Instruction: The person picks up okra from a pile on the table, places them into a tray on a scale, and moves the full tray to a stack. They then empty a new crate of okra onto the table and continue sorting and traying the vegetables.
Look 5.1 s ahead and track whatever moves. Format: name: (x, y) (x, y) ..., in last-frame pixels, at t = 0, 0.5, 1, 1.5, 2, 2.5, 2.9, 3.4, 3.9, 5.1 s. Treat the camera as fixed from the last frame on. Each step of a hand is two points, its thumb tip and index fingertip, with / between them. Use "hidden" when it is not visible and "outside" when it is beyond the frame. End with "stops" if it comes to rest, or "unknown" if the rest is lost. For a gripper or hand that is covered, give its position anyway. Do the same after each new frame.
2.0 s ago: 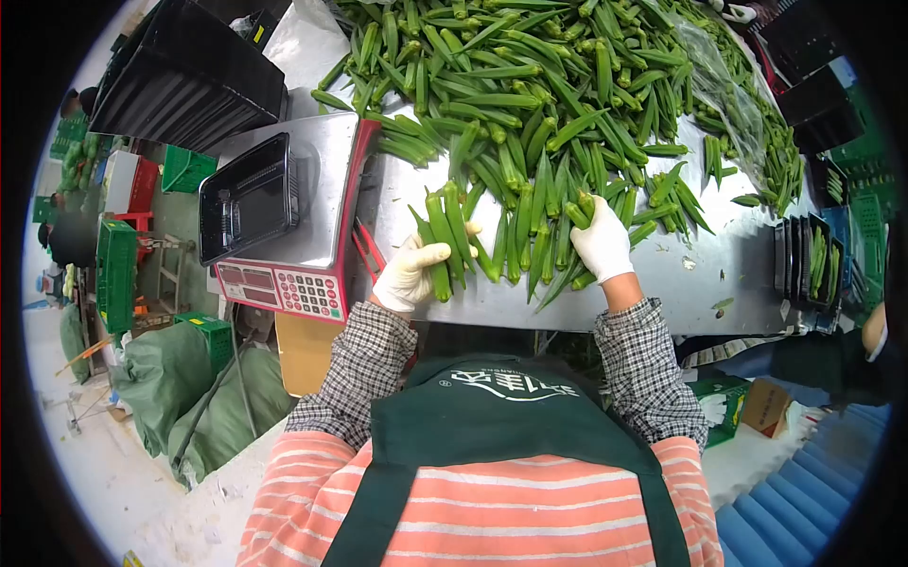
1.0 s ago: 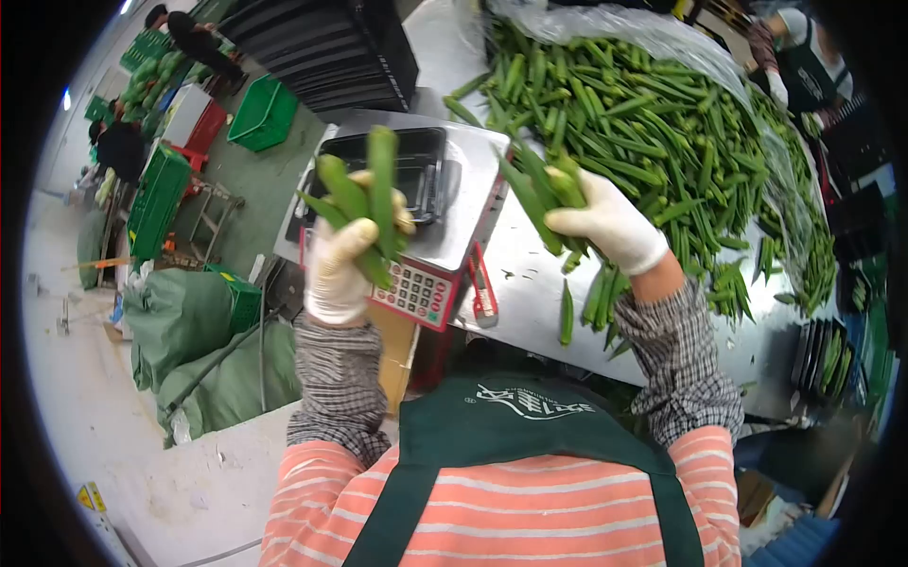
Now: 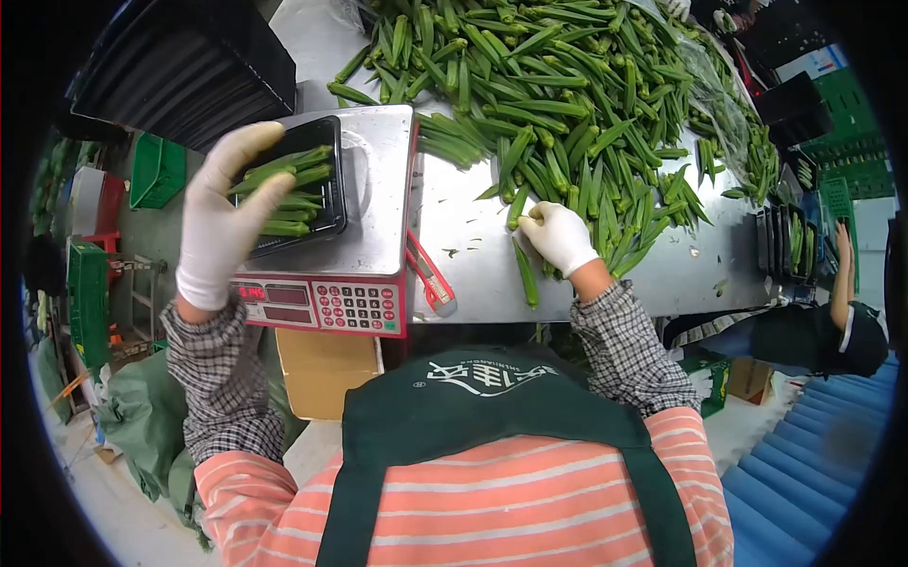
okra pod: (526, 274) (529, 282) (562, 268) (333, 281) (270, 241) (270, 241) hidden hidden hidden hidden
okra pod: hidden hidden hidden hidden (595, 236) (270, 222) (269, 229) (269, 229) (269, 229) hidden
okra pod: hidden hidden hidden hidden hidden hidden (327, 109) (277, 148) (385, 111) hidden
left hand: (276, 183)/(275, 129) (523, 290)/(535, 270) (554, 286)/(561, 266) (315, 310)/(297, 290) (164, 258)/(149, 239) (176, 290)/(163, 278) (160, 292)/(151, 282) (166, 294)/(157, 285) (164, 287)/(156, 277) unknown
right hand: (523, 221)/(532, 219) (679, 281)/(666, 289) (624, 285)/(630, 273) (565, 264)/(569, 218) (591, 258)/(591, 215) (293, 206)/(253, 195) (331, 138)/(331, 123) (287, 167)/(282, 144) (366, 140)/(392, 142) unknown

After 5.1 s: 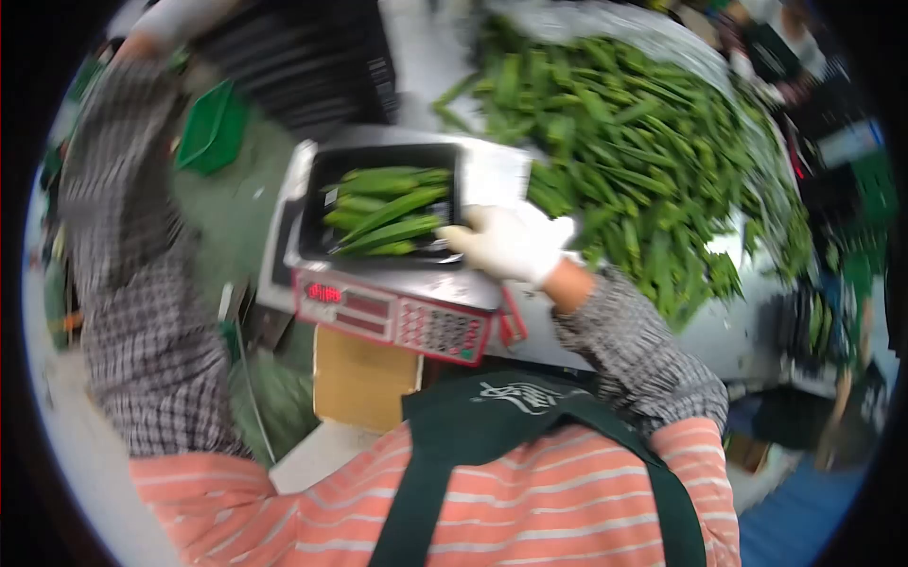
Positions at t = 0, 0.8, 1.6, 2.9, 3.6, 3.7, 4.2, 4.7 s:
black plastic tray: hidden (271, 146) (380, 219) (389, 228) stops
bunch of okra: hidden hidden hidden hidden (647, 318) (639, 301) (636, 320) (636, 287)
bunch of okra: hidden hidden hidden hidden (722, 320) (710, 332) (728, 319) (693, 321)

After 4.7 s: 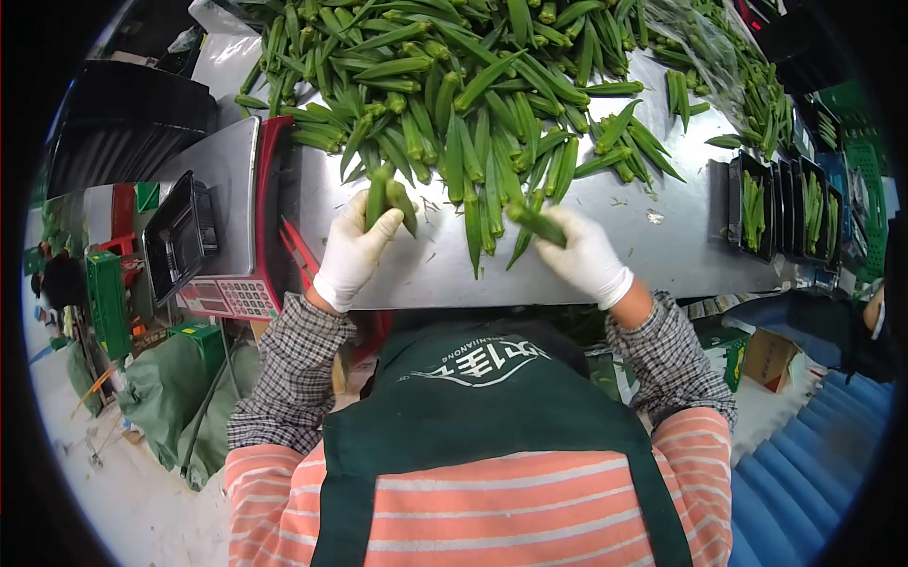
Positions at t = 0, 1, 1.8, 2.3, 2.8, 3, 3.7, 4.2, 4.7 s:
bunch of okra: (389, 201) (422, 178) (592, 80) (602, 119) (652, 323) (636, 214) (617, 184) (647, 178) (512, 144)
bunch of okra: (539, 224) (642, 357) (665, 139) (657, 134) (725, 177) (703, 169) (675, 114) (620, 97) (600, 167)
left hand: (400, 212)/(402, 200) (454, 190)/(450, 178) (616, 106)/(612, 102) (623, 129)/(622, 122) (648, 322)/(655, 306) (633, 225)/(642, 216) (625, 170)/(650, 153) (634, 182)/(643, 156) (504, 134)/(538, 90)
right hand: (541, 238)/(542, 221) (636, 364)/(647, 348) (660, 150)/(666, 143) (656, 147)/(661, 133) (712, 182)/(711, 171) (692, 177)/(692, 162) (666, 130)/(668, 115) (638, 109)/(635, 90) (591, 167)/(569, 146)

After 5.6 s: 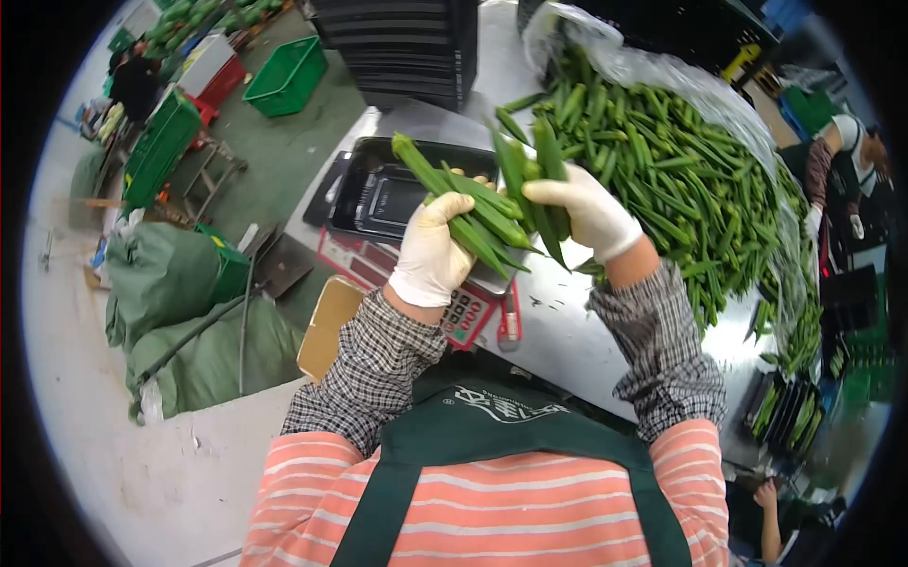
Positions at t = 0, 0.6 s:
bunch of okra: (465, 210) (406, 204)
bunch of okra: (533, 184) (421, 166)
left hand: (471, 204)/(475, 176) (355, 208)/(370, 190)
right hand: (532, 190)/(511, 175) (455, 139)/(453, 130)

